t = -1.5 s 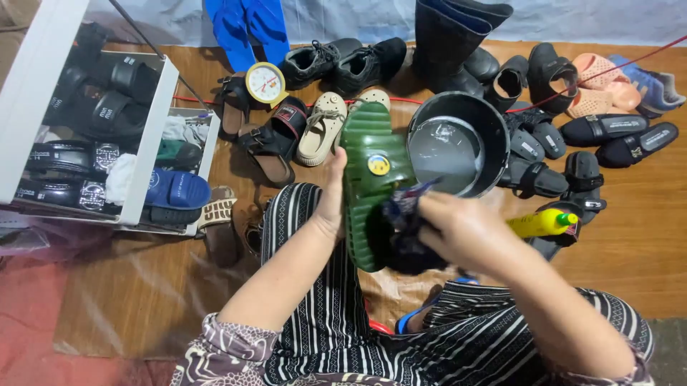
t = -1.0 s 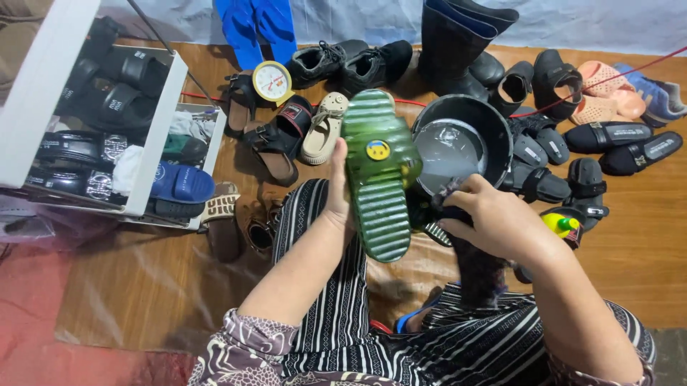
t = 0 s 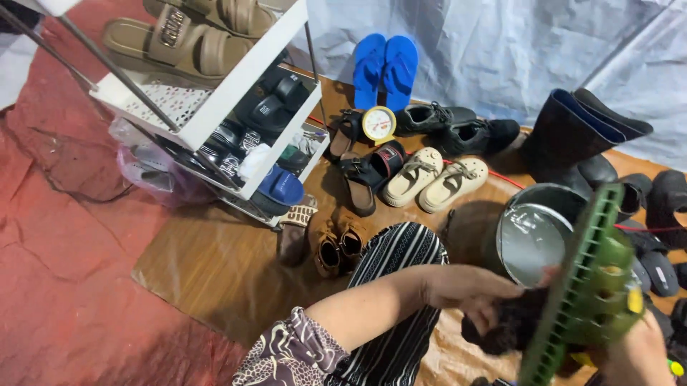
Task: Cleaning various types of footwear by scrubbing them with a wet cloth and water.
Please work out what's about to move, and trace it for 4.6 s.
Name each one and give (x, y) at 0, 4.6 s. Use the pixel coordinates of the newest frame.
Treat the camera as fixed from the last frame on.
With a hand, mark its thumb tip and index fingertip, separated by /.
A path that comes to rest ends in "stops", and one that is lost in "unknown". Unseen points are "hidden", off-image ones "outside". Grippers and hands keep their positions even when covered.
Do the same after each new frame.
green slide sandal with round badge: (585, 287) outside
left hand: (512, 287)/(511, 302) (404, 320)/(386, 264)
right hand: (589, 282)/(574, 281) outside

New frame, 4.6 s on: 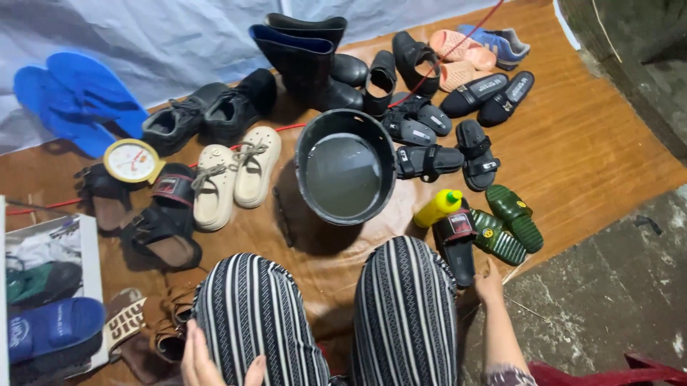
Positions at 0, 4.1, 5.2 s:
black slide sandal with textured strap: (408, 130) (335, 120) (214, 227)
long-handled scrub brush: (283, 218) (283, 218) (304, 232)
left hand: (262, 355)/(200, 329) (246, 369)/(251, 362) (221, 225)/(210, 241)
right hand: (474, 275)/(486, 258) (343, 140)/(341, 132) (298, 231)/(307, 226)

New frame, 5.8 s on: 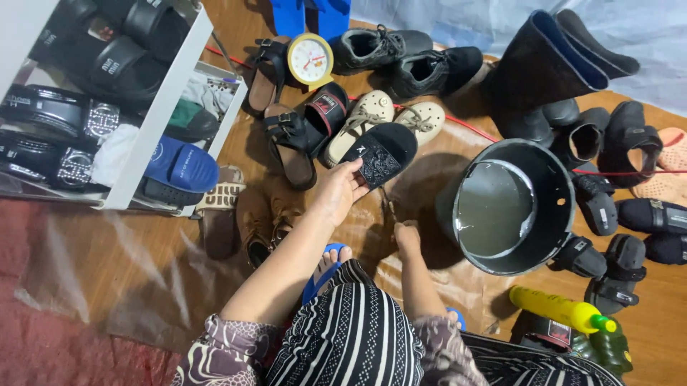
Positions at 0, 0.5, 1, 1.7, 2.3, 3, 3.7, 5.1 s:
black slide sandal with textured strap: (376, 158) (450, 158) (509, 207) (497, 237) (460, 180) (483, 189) (483, 185) (484, 183)
long-handled scrub brush: (391, 210) (465, 169) (544, 140) (535, 182) (503, 242) (522, 240) (491, 235) (512, 239)
left hand: (367, 154)/(355, 165) (443, 144)/(443, 159) (514, 194)/(518, 181) (494, 223)/(481, 205) (474, 171)/(449, 165) (496, 173)/(462, 165) (493, 174)/(467, 169) (492, 172)/(468, 168)
right hand: (397, 224)/(402, 225) (429, 191)/(466, 176) (514, 200)/(554, 164) (534, 231)/(551, 185) (511, 259)/(511, 252) (522, 260)/(528, 243) (499, 263)/(504, 247) (509, 270)/(514, 255)

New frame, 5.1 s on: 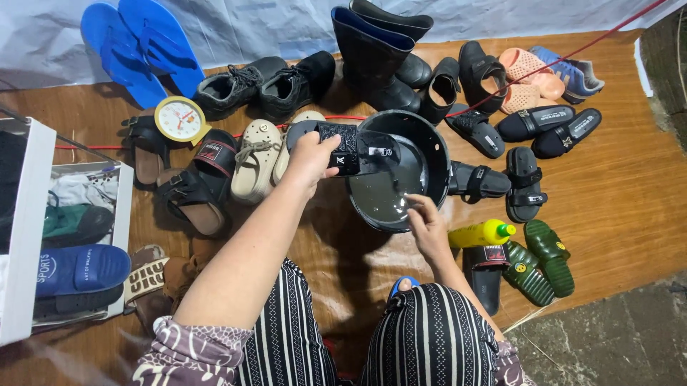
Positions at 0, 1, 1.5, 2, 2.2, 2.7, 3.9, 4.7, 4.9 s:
black slide sandal with textured strap: (343, 149) (347, 152) (352, 155) (350, 153) (349, 151) (346, 144) (359, 156) (351, 147) (356, 151)
long-handled scrub brush: (399, 184) (413, 184) (388, 186) (406, 179) (385, 194) (398, 186) (394, 172) (417, 171) (399, 175)
left hand: (340, 137)/(329, 143) (343, 138)/(329, 143) (350, 143)/(341, 149) (349, 142)/(342, 151) (348, 142)/(340, 150) (344, 135)/(338, 143) (357, 143)/(349, 152) (355, 134)/(342, 142) (360, 137)/(349, 148)
right hand: (410, 212)/(407, 197) (418, 206)/(416, 191) (401, 206)/(398, 189) (414, 205)/(412, 189) (400, 213)/(396, 198) (413, 211)/(409, 195) (409, 200)/(403, 183) (430, 201)/(427, 186) (418, 200)/(415, 186)

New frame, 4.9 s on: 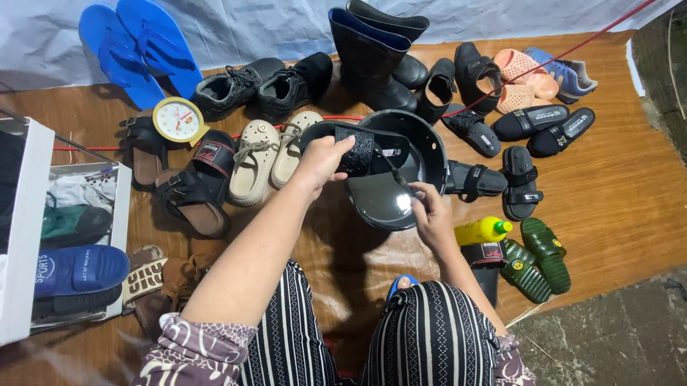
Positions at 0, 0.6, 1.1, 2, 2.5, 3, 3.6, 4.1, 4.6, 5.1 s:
black slide sandal with textured strap: (354, 150) (363, 148) (366, 149) (369, 147) (360, 146) (354, 151) (367, 142) (366, 143) (359, 137) (363, 144)
long-handled scrub brush: (397, 174) (419, 171) (418, 168) (423, 172) (422, 178) (420, 184) (420, 165) (421, 166) (422, 162) (414, 175)
left hand: (358, 136)/(347, 147) (367, 159)/(355, 172) (371, 159)/(358, 174) (371, 158)/(360, 176) (360, 161)/(344, 171) (356, 171)/(343, 172) (370, 162)/(355, 166) (369, 161)/(352, 165) (354, 131)/(351, 139) (348, 127)/(349, 139)
right hand: (416, 199)/(413, 185) (426, 201)/(422, 182) (425, 200)/(421, 180) (428, 196)/(426, 177) (432, 199)/(427, 186) (439, 206)/(434, 194) (427, 199)/(423, 178) (429, 200)/(426, 180) (431, 198)/(431, 176) (422, 198)/(415, 179)

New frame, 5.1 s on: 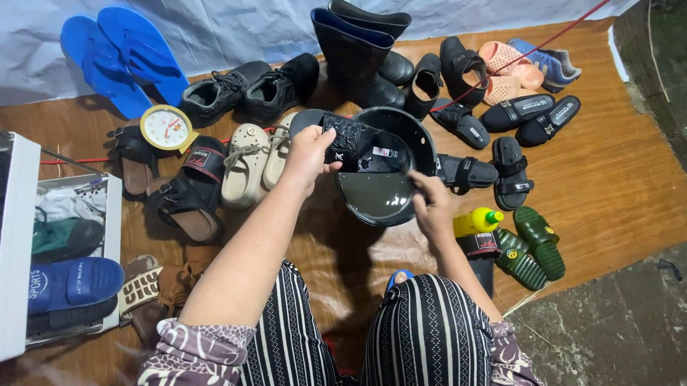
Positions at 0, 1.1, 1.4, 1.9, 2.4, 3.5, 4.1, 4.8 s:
black slide sandal with textured strap: (350, 143) (367, 162) (388, 143) (358, 152) (346, 154) (338, 149) (333, 146) (335, 139)
long-handled scrub brush: (404, 172) (369, 139) (415, 125) (404, 139) (407, 161) (411, 161) stops
left hand: (335, 127)/(336, 139) (360, 160)/(371, 145) (371, 156)/(373, 155) (390, 145)/(381, 147) (369, 152)/(361, 146) (364, 144)/(357, 138) (357, 138)/(349, 134) (353, 130)/(341, 123)
right hand: (413, 194)/(404, 175) (384, 181)/(379, 136) (393, 162)/(419, 136) (396, 168)/(416, 149) (424, 183)/(418, 166) (420, 188)/(415, 169) (430, 187)/(423, 167) (429, 186)/(424, 169)

